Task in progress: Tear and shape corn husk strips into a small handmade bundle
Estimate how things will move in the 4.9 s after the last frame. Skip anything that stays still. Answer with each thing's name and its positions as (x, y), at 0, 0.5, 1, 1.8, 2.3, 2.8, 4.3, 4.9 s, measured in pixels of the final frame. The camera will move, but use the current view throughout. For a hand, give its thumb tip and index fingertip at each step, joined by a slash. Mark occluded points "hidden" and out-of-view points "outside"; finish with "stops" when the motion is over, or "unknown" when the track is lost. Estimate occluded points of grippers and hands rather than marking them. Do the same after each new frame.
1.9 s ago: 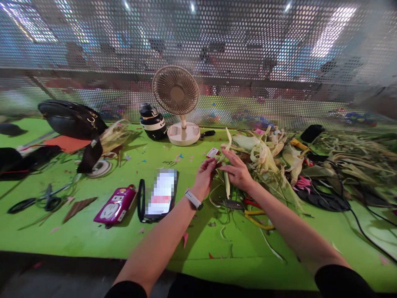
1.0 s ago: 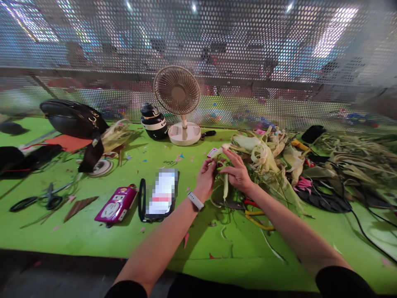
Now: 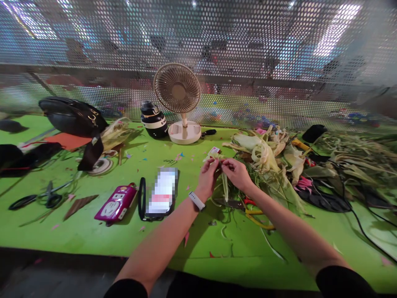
left hand: (219, 161)/(215, 161) (222, 163)/(221, 164) (230, 169)/(228, 168) (216, 159)/(218, 158) (212, 159)/(219, 160) (216, 160)/(219, 159) (217, 161)/(217, 161) (217, 161)/(216, 162)
right hand: (222, 167)/(222, 169) (223, 166)/(223, 169) (225, 162)/(226, 163) (218, 172)/(213, 171) (221, 167)/(220, 170) (224, 161)/(222, 163) (225, 161)/(227, 160) (223, 166)/(217, 163)

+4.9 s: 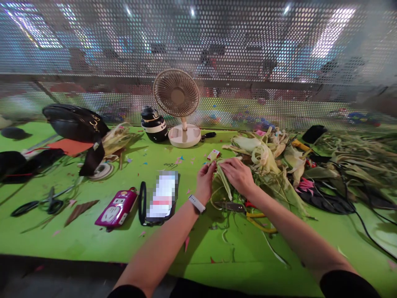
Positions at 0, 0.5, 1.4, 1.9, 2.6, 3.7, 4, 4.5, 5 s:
right hand: (223, 168)/(217, 165) (227, 167)/(220, 165) (225, 169)/(221, 169) (222, 165)/(224, 166) (224, 163)/(228, 166) (226, 161)/(229, 163) (226, 163)/(228, 164) (226, 162)/(228, 164) (223, 166)/(223, 166)

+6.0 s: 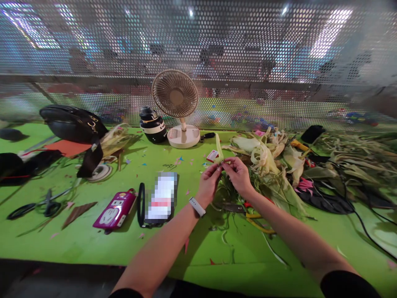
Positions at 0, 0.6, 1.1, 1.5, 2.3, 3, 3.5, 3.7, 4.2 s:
left hand: (223, 170)/(220, 164) (221, 170)/(217, 167) (224, 170)/(221, 166) (223, 169)/(221, 166) (227, 171)/(224, 167) (231, 174)/(225, 171) (222, 168)/(218, 164) stops
right hand: (223, 164)/(224, 163) (224, 164)/(225, 163) (224, 164)/(225, 163) (225, 163)/(227, 163) (229, 159)/(228, 164) (224, 161)/(225, 168) (229, 157)/(232, 169) (226, 160)/(228, 166) (229, 162)/(228, 162)

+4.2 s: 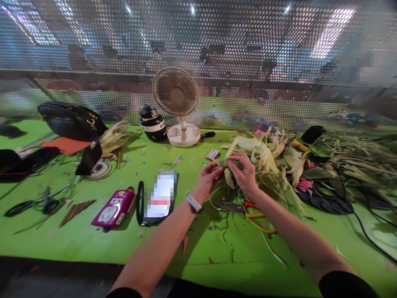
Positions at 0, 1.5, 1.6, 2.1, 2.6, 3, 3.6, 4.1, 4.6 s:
right hand: (229, 161)/(228, 161) (227, 163)/(226, 163) (226, 164)/(223, 163) (223, 163)/(222, 163) (223, 163)/(223, 163) (224, 163)/(223, 163) (219, 168)/(222, 166) (225, 162)/(228, 164) (225, 161)/(228, 163)

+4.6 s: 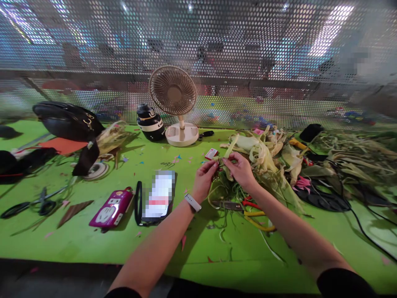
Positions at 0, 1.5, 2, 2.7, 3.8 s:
right hand: (223, 160)/(226, 162) (223, 173)/(218, 173) (225, 170)/(221, 170) (231, 166)/(223, 163) (220, 168)/(220, 166)

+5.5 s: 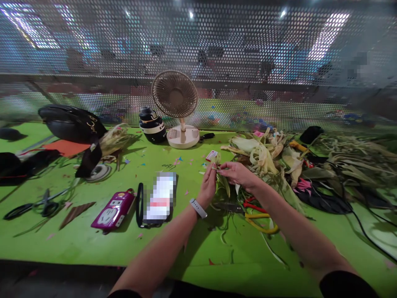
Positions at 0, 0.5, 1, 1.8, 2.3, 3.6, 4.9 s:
small corn husk strip bundle: (218, 168) (219, 167) (219, 167) (217, 166) (228, 160) (228, 167) (226, 170)
left hand: (215, 168)/(217, 164) (216, 169)/(217, 165) (220, 167)/(219, 162) (218, 164)/(214, 160) (225, 170)/(222, 162) (226, 178)/(222, 171) (226, 180)/(222, 166)
right hand: (217, 171)/(220, 172) (218, 171)/(222, 171) (219, 169)/(223, 173) (222, 171)/(218, 168) (231, 162)/(231, 165) (228, 169)/(228, 170) (227, 173)/(230, 168)

